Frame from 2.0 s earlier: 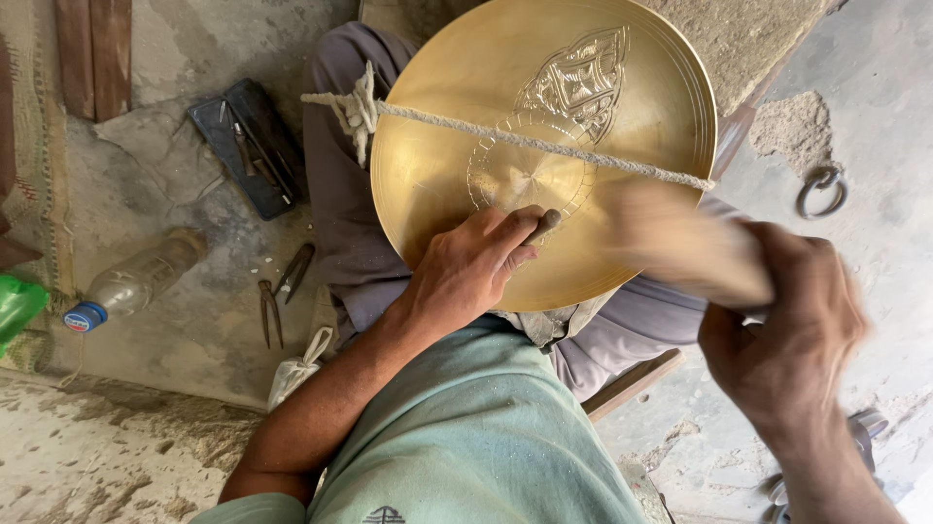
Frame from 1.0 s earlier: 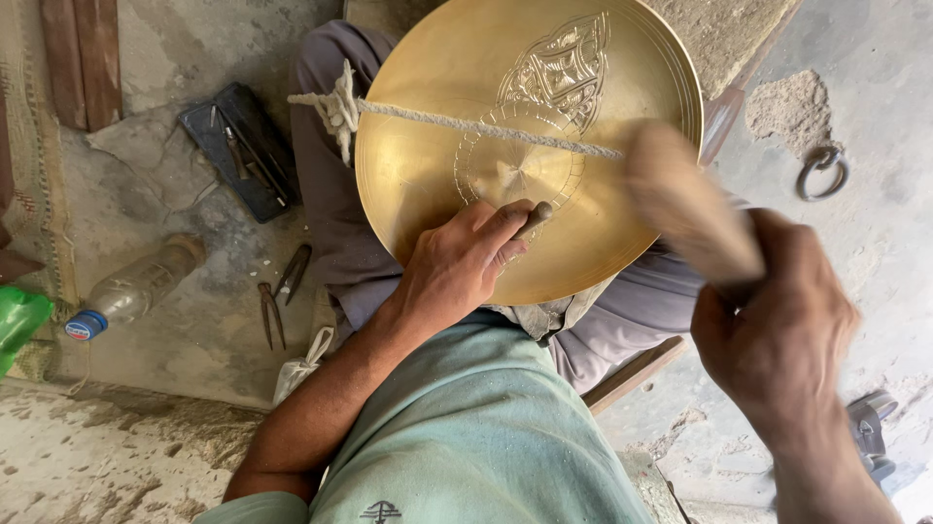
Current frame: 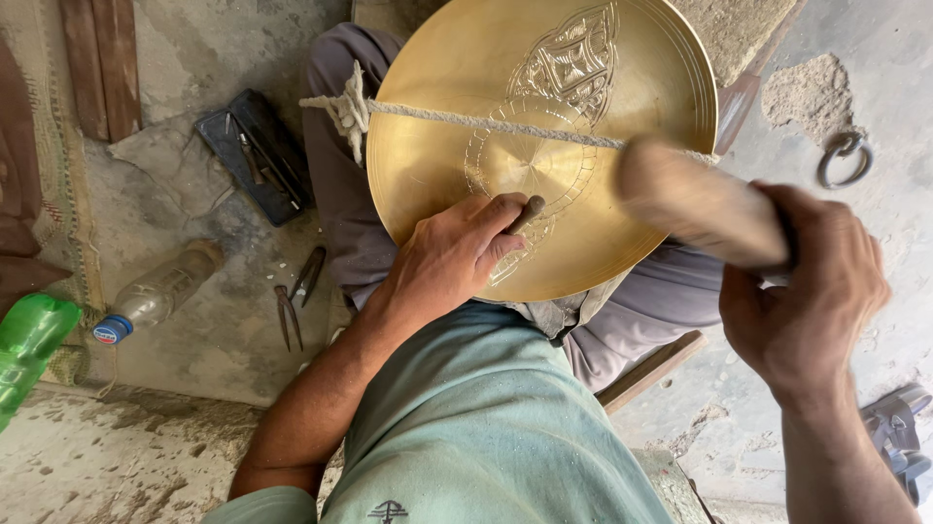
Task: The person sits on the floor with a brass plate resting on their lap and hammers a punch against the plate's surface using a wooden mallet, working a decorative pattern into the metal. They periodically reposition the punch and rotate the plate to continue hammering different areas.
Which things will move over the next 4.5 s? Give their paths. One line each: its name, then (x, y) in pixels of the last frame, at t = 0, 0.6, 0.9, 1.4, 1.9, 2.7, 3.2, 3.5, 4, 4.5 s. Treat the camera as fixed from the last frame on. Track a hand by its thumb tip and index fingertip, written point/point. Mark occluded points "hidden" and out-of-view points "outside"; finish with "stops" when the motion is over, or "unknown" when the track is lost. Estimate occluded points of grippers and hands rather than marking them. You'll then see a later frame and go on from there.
wooden mallet stick: (722, 215) (717, 193) (774, 162) (681, 216) (717, 207) (670, 255) (771, 186) (685, 222) (663, 244) (691, 269)
metal punch: (525, 215) (515, 213) (513, 211) (513, 214) (511, 214) (510, 222) (503, 212) (506, 210) (497, 218) (451, 226)
left hand: (523, 241)/(523, 205) (515, 240)/(513, 205) (513, 240)/(512, 204) (512, 238)/(514, 203) (511, 240)/(513, 203) (508, 238)/(513, 210) (506, 240)/(501, 206) (511, 235)/(506, 202) (510, 238)/(503, 208) (479, 239)/(468, 224)
right hand: (740, 242)/(761, 192) (702, 237)/(737, 170) (696, 240)/(745, 180) (714, 248)/(711, 189) (707, 249)/(735, 192) (714, 261)/(696, 230) (690, 244)/(714, 212) (722, 233)/(721, 199) (706, 278)/(710, 233) (720, 287)/(732, 248)

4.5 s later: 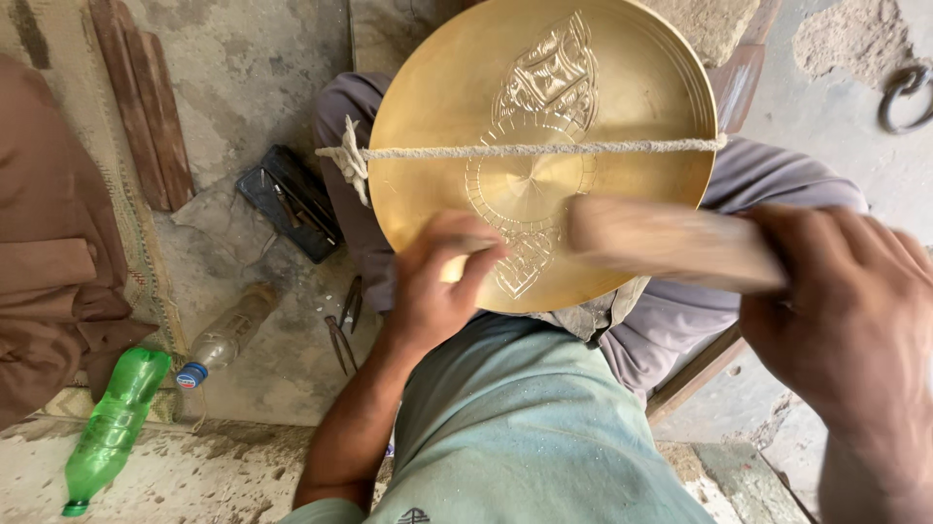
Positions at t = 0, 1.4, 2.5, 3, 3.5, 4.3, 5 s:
round engraved brass plate: (542, 154) (566, 256) (174, 89) (232, 77) (645, 106) (566, 97) (582, 157)
wooden mallet stick: (729, 252) hidden (628, 348) stops
metal punch: (469, 243) (370, 15) hidden hidden hidden hidden (503, 129)
knotted white rope: (513, 150) (463, 17) (509, 131) (509, 131) (509, 131) (472, 243) (528, 231)
left hand: (499, 252)/(484, 239) outside (106, 93)/(89, 57) (183, 56)/(121, 6) (450, 246)/(469, 198) (541, 304)/(534, 282) (513, 83)/(535, 68)
right hand: (766, 267)/(770, 225) (717, 220)/(695, 213) (598, 207)/(606, 145) (683, 246)/(694, 196) (865, 202)/(830, 139) (801, 81)/(792, 53) (713, 160)/(718, 129)

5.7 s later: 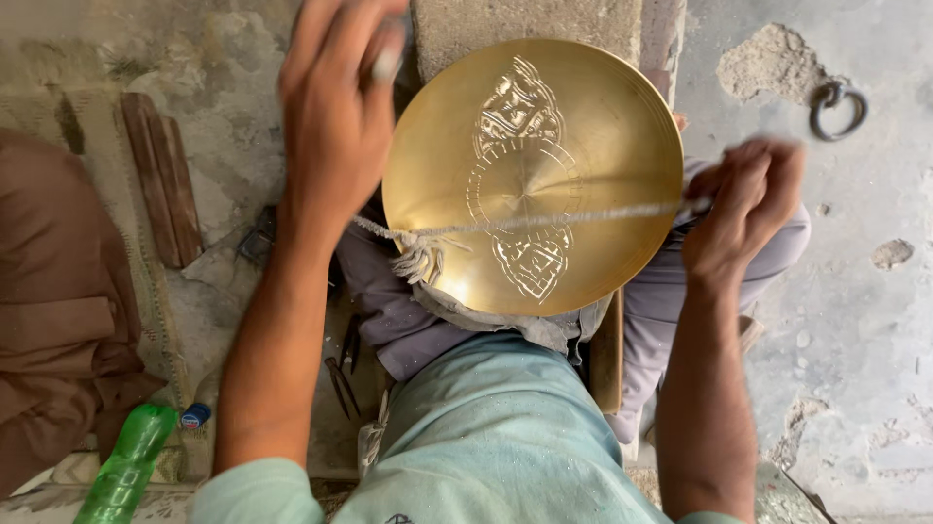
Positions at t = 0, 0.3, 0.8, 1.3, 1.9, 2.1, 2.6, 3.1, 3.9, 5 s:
wooden mallet stick: (606, 355) (606, 355) (606, 355) (606, 355) (627, 334) (688, 311) (727, 309) (687, 313) (778, 318) (687, 278)
metal punch: (399, 238) (381, 261) (343, 175) (315, 219) (514, 210) (562, 216) (594, 258) (598, 274) (584, 267) (557, 259)
knotted white rope: (510, 223) (500, 181) (486, 138) (486, 130) stops
right hand: (768, 106)/(737, 109) (676, 72)/(688, 47) (684, 36)/(670, 46) (717, 164)/(709, 143) (612, 340)/(644, 302) (643, 356)/(690, 333) (684, 362)/(722, 335) (686, 351)/(727, 321) (694, 348)/(737, 314) (684, 318)/(707, 290)

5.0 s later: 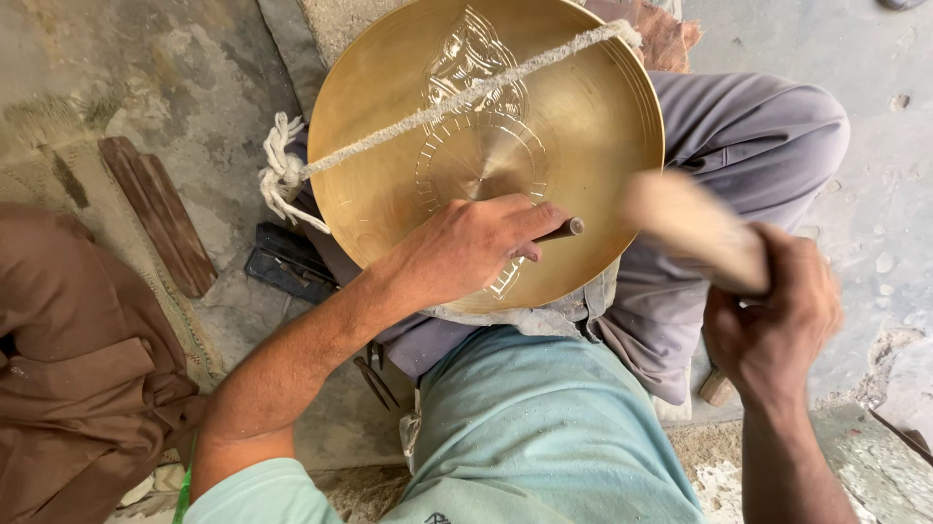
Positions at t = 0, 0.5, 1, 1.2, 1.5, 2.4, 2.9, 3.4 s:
wooden mallet stick: (707, 237) (795, 224) (739, 231) (771, 212) (708, 227) (689, 232) (796, 157) (691, 206)
metal punch: (560, 230) (555, 231) (552, 224) (552, 227) (548, 221) (541, 216) (550, 215) (569, 208)
left hand: (537, 252)/(559, 220) (536, 254)/(554, 217) (531, 247)/(552, 212) (535, 251)/(552, 211) (535, 246)/(555, 202) (534, 242)/(542, 204) (536, 242)/(545, 205) (551, 236)/(560, 194)
right hand: (722, 271)/(746, 235) (709, 275)/(757, 227) (716, 276)/(735, 235) (734, 267)/(764, 220) (734, 255)/(764, 206) (729, 250)/(743, 205) (743, 245)/(784, 197) (766, 233)/(797, 184)

